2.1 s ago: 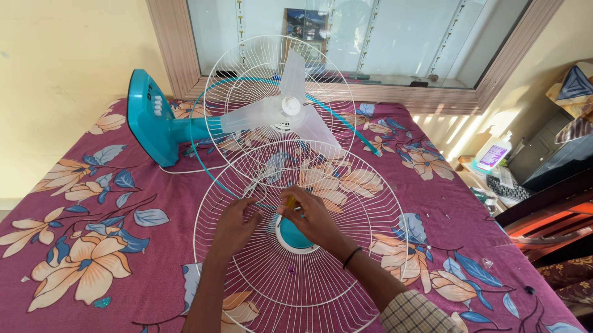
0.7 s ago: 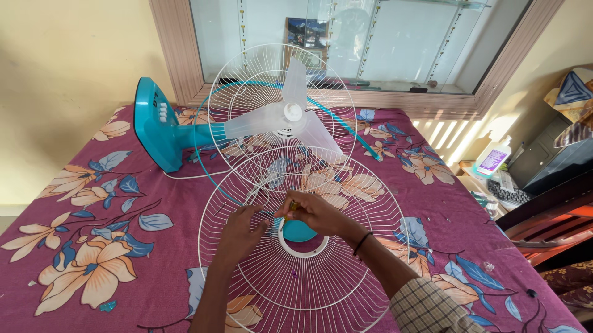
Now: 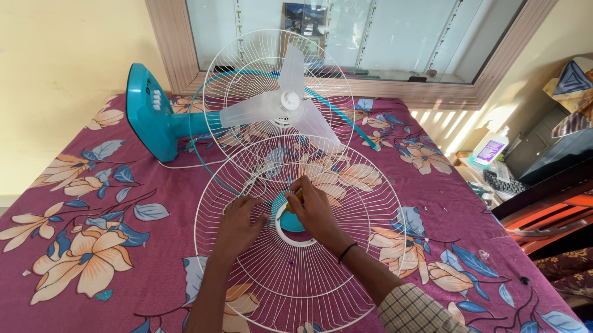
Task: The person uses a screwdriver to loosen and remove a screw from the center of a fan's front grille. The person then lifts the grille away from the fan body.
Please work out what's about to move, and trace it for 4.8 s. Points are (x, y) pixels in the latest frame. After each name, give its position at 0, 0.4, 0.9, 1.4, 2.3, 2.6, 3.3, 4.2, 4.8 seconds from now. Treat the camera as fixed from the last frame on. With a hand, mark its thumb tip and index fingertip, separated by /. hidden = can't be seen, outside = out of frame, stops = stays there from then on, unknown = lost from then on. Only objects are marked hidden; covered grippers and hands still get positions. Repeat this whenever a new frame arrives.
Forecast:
right hand: (286, 194)/(293, 191) (275, 198)/(280, 196) (285, 210)/(279, 208) (287, 199)/(292, 178) (291, 196)/(281, 185) (283, 199)/(279, 184) (291, 197)/(292, 180) (279, 209)/(281, 208) (287, 202)/(299, 177)

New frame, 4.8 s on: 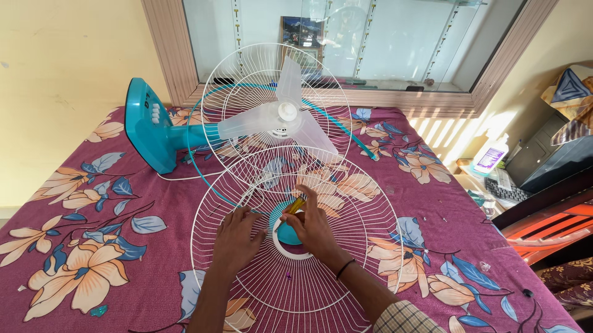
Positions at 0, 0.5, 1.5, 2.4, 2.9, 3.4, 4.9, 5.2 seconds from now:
right hand: (285, 214)/(297, 188) (281, 216)/(286, 195) (281, 212)/(285, 196) (284, 211)/(284, 191) (283, 212)/(290, 198) (285, 211)/(286, 196) (282, 214)/(289, 203) (290, 208)/(299, 191)

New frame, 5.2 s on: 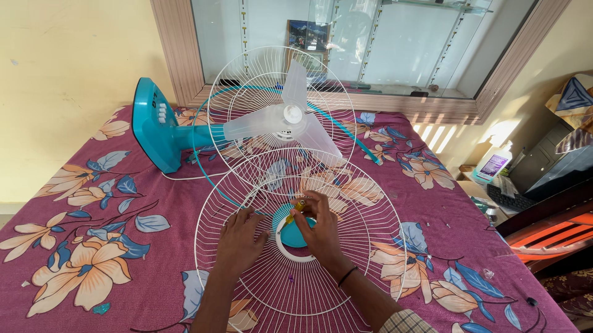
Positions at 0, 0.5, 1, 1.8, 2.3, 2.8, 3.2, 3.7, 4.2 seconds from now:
right hand: (294, 211)/(303, 194) (288, 216)/(290, 202) (298, 215)/(296, 201) (299, 212)/(302, 197) (292, 217)/(294, 206) (302, 217)/(296, 199) (289, 217)/(293, 206) (298, 219)/(296, 203) (290, 217)/(291, 206)

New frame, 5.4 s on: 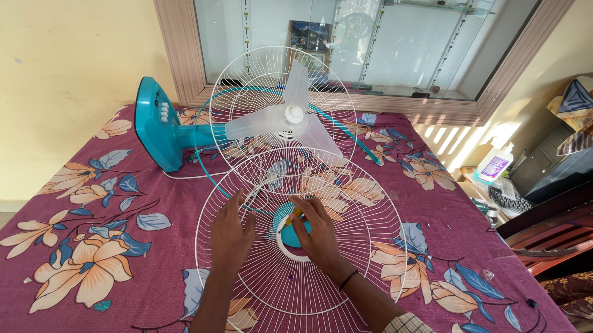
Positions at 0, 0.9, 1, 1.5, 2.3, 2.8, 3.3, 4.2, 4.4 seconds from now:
left hand: (256, 209)/(240, 189) (266, 211)/(245, 185) (273, 216)/(245, 182) (250, 206)/(252, 190) (228, 203)/(248, 191) (257, 207)/(253, 200) (265, 214)/(256, 203) (265, 217)/(259, 207) (265, 216)/(258, 207)
right hand: (291, 217)/(291, 199) (297, 214)/(297, 202) (302, 213)/(301, 198) (300, 207)/(306, 196) (308, 219)/(297, 209) (292, 219)/(299, 198) (305, 217)/(295, 202) (307, 219)/(299, 198) (303, 215)/(303, 197)

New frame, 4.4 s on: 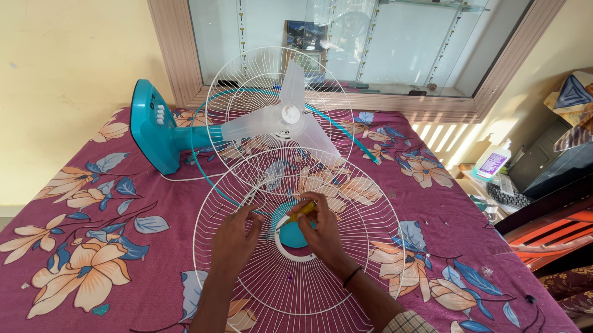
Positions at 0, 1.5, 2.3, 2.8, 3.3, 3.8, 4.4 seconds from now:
yellow-handled screwdriver: (299, 214) (318, 208) (328, 219) stops
right hand: (301, 215)/(301, 197) (326, 217)/(331, 215) (281, 233)/(281, 226) (281, 235)/(274, 231) (280, 237)/(277, 231) (280, 236)/(274, 225) (280, 241)/(275, 230)

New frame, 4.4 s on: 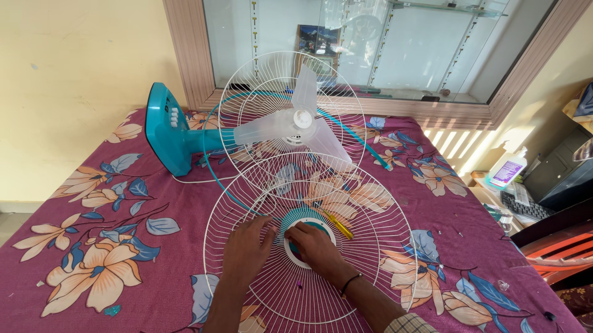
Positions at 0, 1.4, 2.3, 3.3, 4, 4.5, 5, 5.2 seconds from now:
small metal screw: (286, 237) (318, 228) (431, 260) hidden hidden hidden hidden hidden
left hand: (276, 228)/(269, 219) (281, 237)/(273, 224) (313, 272)/(288, 224) (312, 270)/(288, 225) (310, 271)/(293, 227) (305, 268)/(290, 228) (266, 227)/(251, 209) (246, 219)/(215, 199)
right hand: (291, 247)/(286, 235) (323, 221)/(324, 222) (433, 263)/(432, 257) (426, 245)/(425, 241) (348, 242)/(350, 223) (351, 238)/(349, 222) (355, 241)/(350, 227) (355, 243)/(351, 225)

